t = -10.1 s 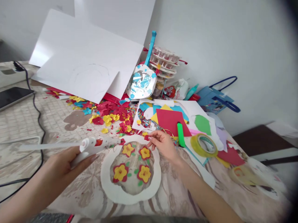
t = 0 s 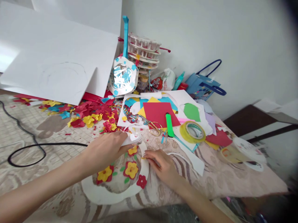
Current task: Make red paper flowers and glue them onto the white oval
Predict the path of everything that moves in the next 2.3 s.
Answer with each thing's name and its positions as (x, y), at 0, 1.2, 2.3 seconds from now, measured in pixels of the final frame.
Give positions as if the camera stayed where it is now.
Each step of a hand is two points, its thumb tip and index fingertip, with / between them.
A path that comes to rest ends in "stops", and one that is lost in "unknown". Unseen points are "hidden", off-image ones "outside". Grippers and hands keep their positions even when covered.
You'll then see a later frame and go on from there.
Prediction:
white hot glue gun: (130, 139) (133, 135) (109, 130)
small yellow paper flower: (143, 157) (143, 157) (139, 141)
left hand: (133, 144)/(123, 146) (135, 143)/(124, 143) (112, 137)/(98, 143)
right hand: (150, 160)/(145, 154) (150, 160)/(144, 155) (144, 148)/(137, 145)

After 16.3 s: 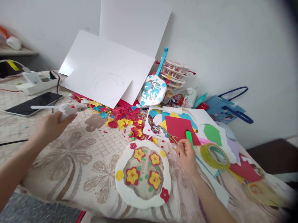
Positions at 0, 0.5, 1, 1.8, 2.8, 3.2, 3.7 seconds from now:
left hand: (76, 119)/(63, 127) (75, 118)/(68, 120) (135, 141)/(134, 136) (158, 138)/(157, 139) (156, 138)/(157, 139) (156, 138)/(155, 139) (155, 134)/(154, 136)
right hand: (179, 144)/(178, 146) (175, 135)/(174, 143) (176, 134)/(167, 139) (169, 140)/(159, 136) (169, 141)/(159, 136) (172, 138)/(158, 137) (175, 135)/(164, 136)

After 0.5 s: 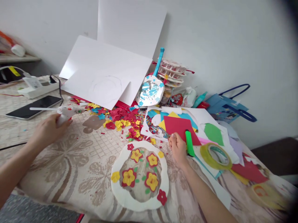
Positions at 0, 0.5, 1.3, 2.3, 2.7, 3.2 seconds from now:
left hand: (73, 120)/(66, 122) (130, 142)/(130, 137) (155, 139)/(154, 140) (153, 139)/(154, 140) (152, 138)/(152, 140) (151, 135)/(151, 136)
right hand: (172, 135)/(172, 143) (173, 134)/(165, 139) (165, 141)/(156, 137) (166, 142)/(155, 137) (169, 138)/(155, 137) (172, 135)/(161, 136)

